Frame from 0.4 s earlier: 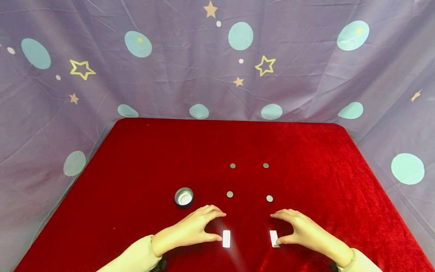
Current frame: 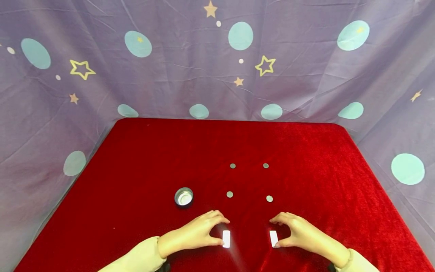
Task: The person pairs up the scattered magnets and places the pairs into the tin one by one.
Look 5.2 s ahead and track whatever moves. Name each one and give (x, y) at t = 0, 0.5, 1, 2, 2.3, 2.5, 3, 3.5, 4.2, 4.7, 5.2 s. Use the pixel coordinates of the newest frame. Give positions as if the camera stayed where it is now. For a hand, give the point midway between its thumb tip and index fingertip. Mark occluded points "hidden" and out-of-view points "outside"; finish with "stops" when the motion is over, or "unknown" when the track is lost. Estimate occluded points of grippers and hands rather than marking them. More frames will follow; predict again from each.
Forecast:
rectangular silver magnet: (226, 239) (226, 239) (226, 238) (227, 239) (229, 240) (231, 239) (234, 239) (237, 238) (240, 238) stops
rectangular silver magnet: (274, 239) (274, 239) (274, 239) (272, 238) (270, 238) (268, 238) (263, 237) (258, 237) (252, 237) stops
left hand: (222, 233) (224, 239) (223, 241) (223, 241) (224, 241) (226, 241) (229, 241) (232, 240) (236, 239) (237, 240) (234, 238)
right hand: (268, 235) (267, 239) (268, 241) (268, 240) (266, 239) (264, 239) (259, 238) (254, 238) (247, 239) stops

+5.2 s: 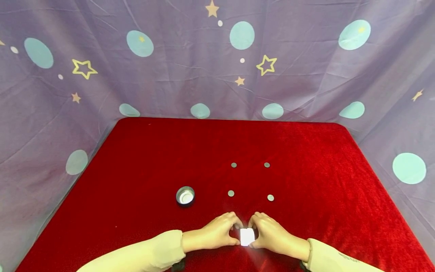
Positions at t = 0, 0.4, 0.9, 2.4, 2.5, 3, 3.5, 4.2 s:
rectangular silver magnet: (244, 237) (244, 237) (243, 237) (230, 220) (228, 216) (213, 205) (203, 197) (190, 195)
rectangular silver magnet: (251, 236) (251, 237) (250, 236) (236, 219) (234, 214) (220, 203) (209, 196) (196, 194)
left hand: (235, 236) (224, 222) (205, 208) (176, 195) stops
right hand: (245, 238) (244, 238) (243, 236) (230, 215) (228, 211) (215, 200) (204, 193) (192, 191)

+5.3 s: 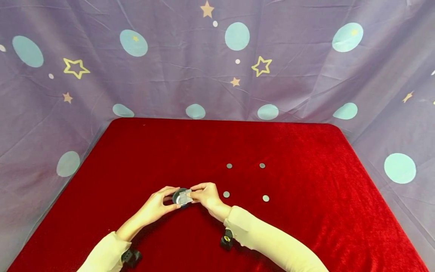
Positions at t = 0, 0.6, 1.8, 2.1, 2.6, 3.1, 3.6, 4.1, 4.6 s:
left hand: (176, 197) (176, 197) (176, 195) (181, 193) (195, 190) (211, 189) (219, 193) (222, 194) (222, 195)
right hand: (183, 192) (181, 192) (190, 195) (199, 196) (217, 193) (238, 190) (256, 193) (260, 196) (260, 199)

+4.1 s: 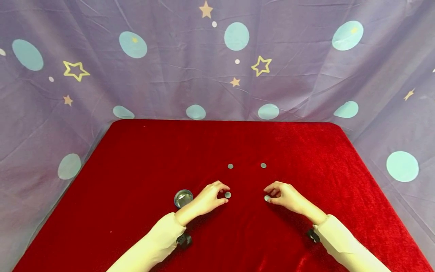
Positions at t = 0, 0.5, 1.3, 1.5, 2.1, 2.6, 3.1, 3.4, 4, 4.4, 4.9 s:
round silver magnet: (228, 195) (228, 195) (229, 196) (231, 196) (236, 198) (240, 199) stops
round silver magnet: (267, 199) (267, 199) (267, 199) (266, 199) (259, 198) (254, 199) (251, 199) stops
left hand: (224, 195) (224, 196) (225, 197) (226, 197) (232, 199) (235, 200) (237, 200) (238, 200) (238, 200) (234, 198) (221, 195)
right hand: (261, 196) (262, 199) (262, 200) (261, 200) (254, 200) (250, 200) (247, 201) (246, 201) (245, 200) (243, 199) (240, 200)

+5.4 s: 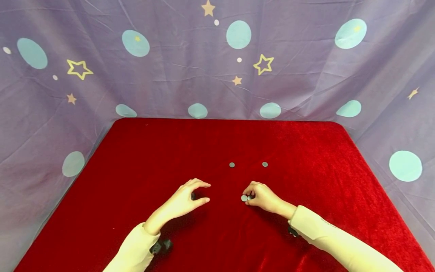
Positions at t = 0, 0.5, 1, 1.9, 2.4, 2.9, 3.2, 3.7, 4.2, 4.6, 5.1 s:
round silver magnet: (244, 198) (244, 198) (244, 199) (241, 197) (231, 195) (215, 194) (208, 194) (197, 195) (189, 194) (185, 195) hidden
left hand: (205, 193) (185, 191) (178, 194) stops
right hand: (239, 200) (240, 199) (240, 200) (238, 198) (227, 197) (211, 195) (204, 196) (193, 196) (185, 196) (181, 196) (179, 197)

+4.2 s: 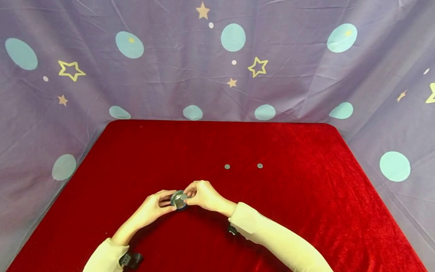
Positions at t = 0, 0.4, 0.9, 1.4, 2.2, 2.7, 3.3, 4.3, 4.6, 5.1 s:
left hand: (172, 200) (172, 200) (172, 200) (172, 200) (174, 192) (183, 181) (197, 170) (217, 163) (221, 165) (222, 166)
right hand: (180, 198) (176, 199) (174, 200) (178, 200) (203, 195) (221, 187) (241, 178) (257, 167) stops

